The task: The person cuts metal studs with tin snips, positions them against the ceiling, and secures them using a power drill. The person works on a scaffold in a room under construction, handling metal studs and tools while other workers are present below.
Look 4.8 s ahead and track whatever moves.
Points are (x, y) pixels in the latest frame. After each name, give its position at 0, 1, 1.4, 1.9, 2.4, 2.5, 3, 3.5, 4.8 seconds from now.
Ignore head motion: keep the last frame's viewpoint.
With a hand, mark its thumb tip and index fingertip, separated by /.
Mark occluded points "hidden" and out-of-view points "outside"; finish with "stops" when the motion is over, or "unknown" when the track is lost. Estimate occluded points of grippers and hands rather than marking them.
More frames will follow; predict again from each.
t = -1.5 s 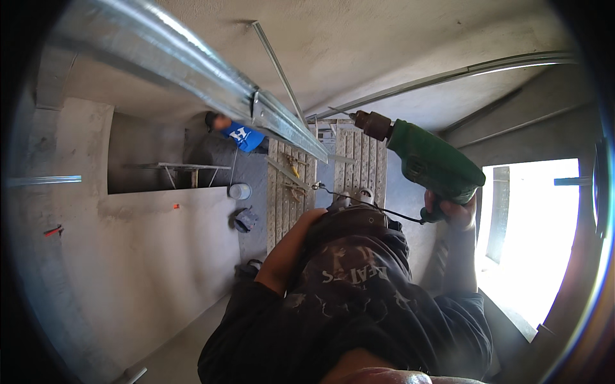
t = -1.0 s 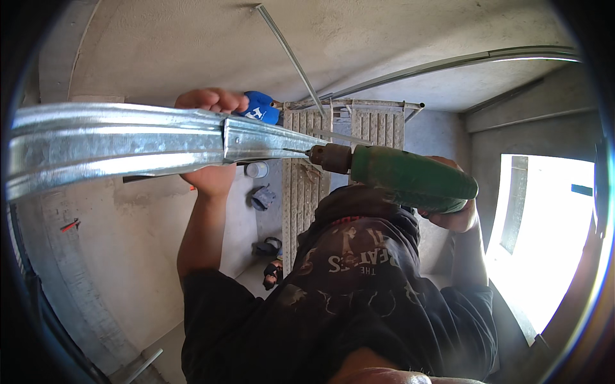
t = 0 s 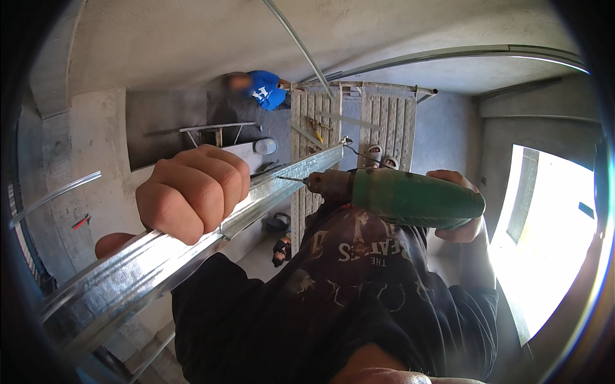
green corded power drill: (406, 197) (414, 207) (408, 204) (413, 204) (410, 211) (410, 212) (418, 212) (400, 228) (405, 231)
left hand: (96, 259)/(194, 242) (118, 256)/(197, 243) (130, 254)/(200, 241) (134, 257)/(209, 242) (120, 256)/(206, 243) (122, 258)/(209, 243) (160, 278)/(199, 234) (138, 267)/(202, 247) (179, 311)/(195, 282)
right hand: (437, 237)/(426, 182) (446, 254)/(434, 179) (439, 237)/(430, 173) (443, 237)/(436, 176) (439, 242)/(434, 182) (439, 243)/(434, 181) (437, 244)/(435, 189) (424, 254)/(421, 206) (432, 271)/(436, 205)

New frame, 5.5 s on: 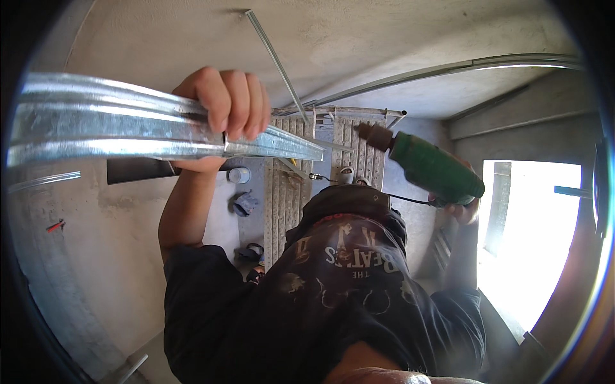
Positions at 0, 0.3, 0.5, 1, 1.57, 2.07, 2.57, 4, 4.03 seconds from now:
green corded power drill: (430, 168) (434, 147) (422, 153) (371, 183) (333, 216) hidden hidden hidden hidden
black rivet gun with yellow handles: hidden hidden hidden hidden (269, 240) (287, 280) (280, 262) stops
left hand: (151, 124)/(224, 118) (240, 115)/(245, 111) (327, 175)/(321, 186) (349, 222)/(346, 218) (278, 249)/(278, 252) (295, 285)/(293, 289) (287, 272)/(283, 275) stops
right hand: (445, 204)/(446, 161) (432, 170)/(436, 162) (419, 170)/(425, 163) (372, 194)/(378, 181) (335, 232)/(338, 223) (335, 237)/(342, 231) (345, 201)/(349, 203) (353, 214)/(359, 209) (354, 214)/(360, 209)

